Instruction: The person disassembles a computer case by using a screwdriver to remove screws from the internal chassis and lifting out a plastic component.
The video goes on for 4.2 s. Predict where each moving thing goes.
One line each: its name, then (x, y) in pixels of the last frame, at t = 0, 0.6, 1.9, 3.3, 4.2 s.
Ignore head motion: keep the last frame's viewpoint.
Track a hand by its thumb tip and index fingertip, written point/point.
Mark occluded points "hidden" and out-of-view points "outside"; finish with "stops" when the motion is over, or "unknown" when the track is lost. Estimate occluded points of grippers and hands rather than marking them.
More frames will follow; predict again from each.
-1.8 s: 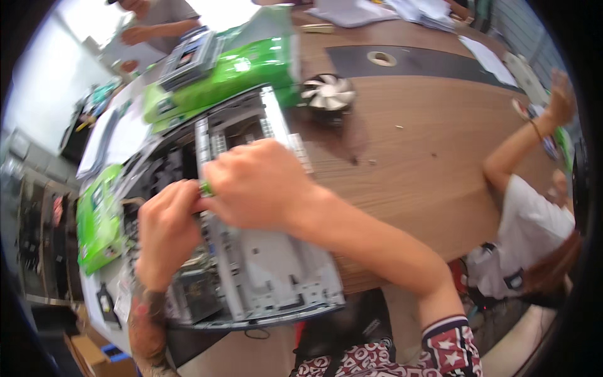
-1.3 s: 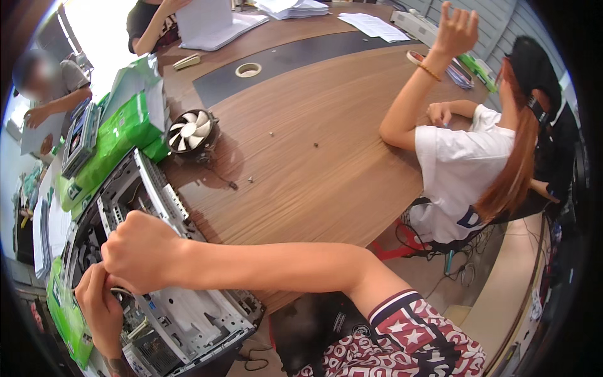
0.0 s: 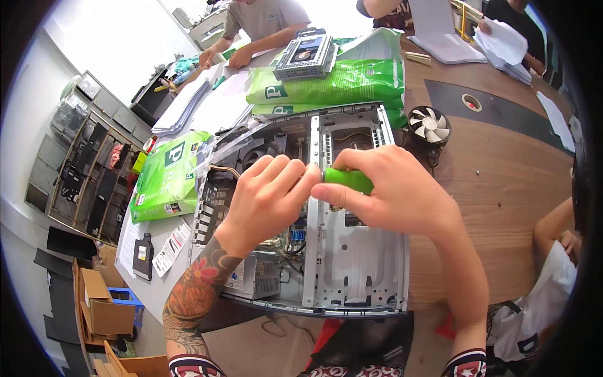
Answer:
left hand: (303, 183)/(309, 172) (300, 188)/(308, 180) (299, 190)/(317, 176) (267, 140)/(269, 134) (275, 143)/(277, 132)
right hand: (318, 188)/(352, 185) (305, 196)/(354, 190) (321, 185)/(344, 178) (315, 189)/(331, 178) (322, 181)/(342, 176)

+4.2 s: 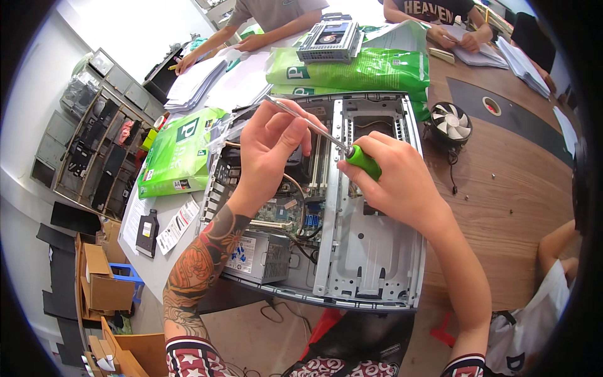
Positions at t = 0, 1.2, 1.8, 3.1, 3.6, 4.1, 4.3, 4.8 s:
green-handled screwdriver: (355, 155) (350, 148) (347, 154) (459, 144) (444, 146) (419, 149) (421, 142) (409, 152)
left hand: (299, 122)/(302, 111) (282, 122)/(293, 120) (281, 116)/(283, 153) (328, 164)/(311, 167) (328, 160)/(314, 165) (328, 164)/(313, 168) stops
right hand: (343, 166)/(364, 163) (340, 161)/(351, 134) (340, 165)/(360, 158) (464, 132)/(484, 92) (433, 112)/(455, 50) (407, 128)/(411, 61) (411, 121)/(416, 56) (397, 136)/(396, 71)

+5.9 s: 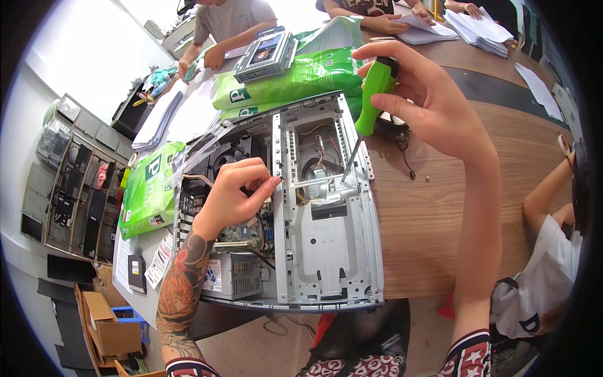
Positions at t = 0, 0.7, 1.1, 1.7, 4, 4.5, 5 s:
green-handled screwdriver: (366, 124) (369, 118) (359, 124) (328, 153) stops
right hand: (376, 100)/(359, 63) (378, 88)/(368, 52) (363, 94)/(352, 48) (321, 135)/(303, 64) (316, 128)/(298, 67) (318, 129)/(299, 68) (319, 135)/(298, 75)

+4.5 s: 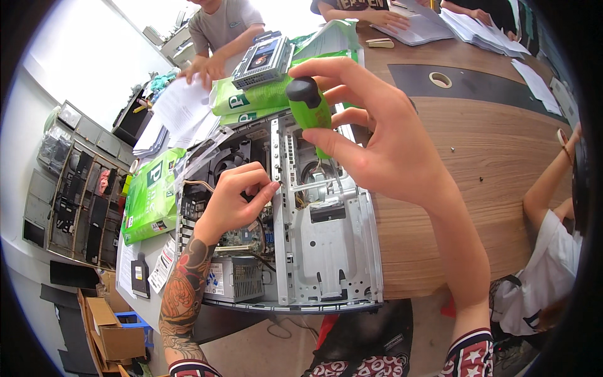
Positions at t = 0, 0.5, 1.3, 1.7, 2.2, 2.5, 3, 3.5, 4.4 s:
green-handled screwdriver: (323, 153) (323, 156) (275, 200) (267, 212) (259, 221) (275, 205) (269, 211) (271, 217) (276, 217)
right hand: (314, 134)/(293, 75) (315, 139)/(293, 82) (280, 210)/(251, 122) (279, 222)/(236, 152) (266, 229)/(243, 125) (278, 220)/(260, 124) (278, 222)/(238, 143) (281, 221)/(242, 158) (276, 230)/(251, 177)

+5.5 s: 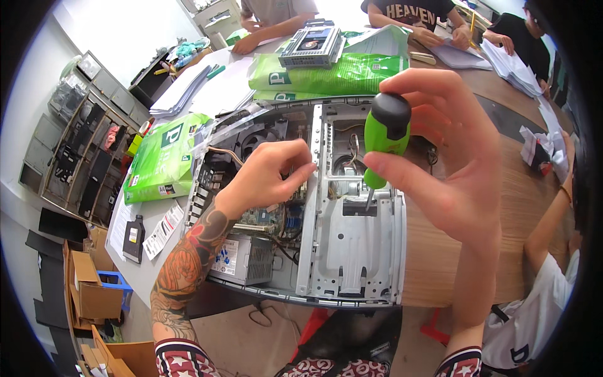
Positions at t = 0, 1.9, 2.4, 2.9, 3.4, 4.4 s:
green-handled screwdriver: (376, 177) (300, 90) (306, 106) (306, 117) (304, 114) (285, 105)
left hand: (311, 172)/(304, 172) (301, 156)/(313, 149) (296, 157)/(307, 145) (295, 157)/(305, 144) (299, 158)/(306, 153) (300, 156)/(310, 145)
right hand: (374, 165)/(384, 86) (284, 98)/(292, 46) (277, 101)/(287, 48) (272, 107)/(287, 52) (266, 113)/(297, 88) (264, 116)/(281, 101)

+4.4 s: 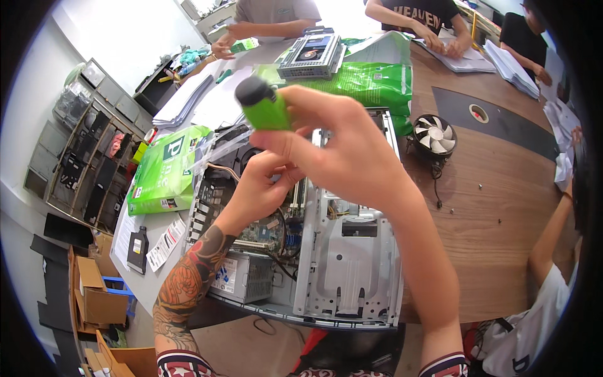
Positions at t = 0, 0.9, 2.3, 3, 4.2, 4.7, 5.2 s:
green-handled screwdriver: (279, 126) (310, 112) (331, 120) (334, 117) (281, 138) (286, 143) (270, 128)
left hand: (299, 174)/(309, 162) (288, 159)/(291, 159) (244, 168)/(264, 166) (246, 145)/(265, 124) (274, 144)/(278, 150) (278, 148)/(284, 152) (270, 139)/(278, 145)
right hand: (256, 140)/(275, 122) (292, 113)/(322, 101) (322, 131)/(342, 118) (328, 129)/(347, 119) (472, 54)/(448, 52) (445, 74)/(431, 76) (371, 70)/(373, 80)

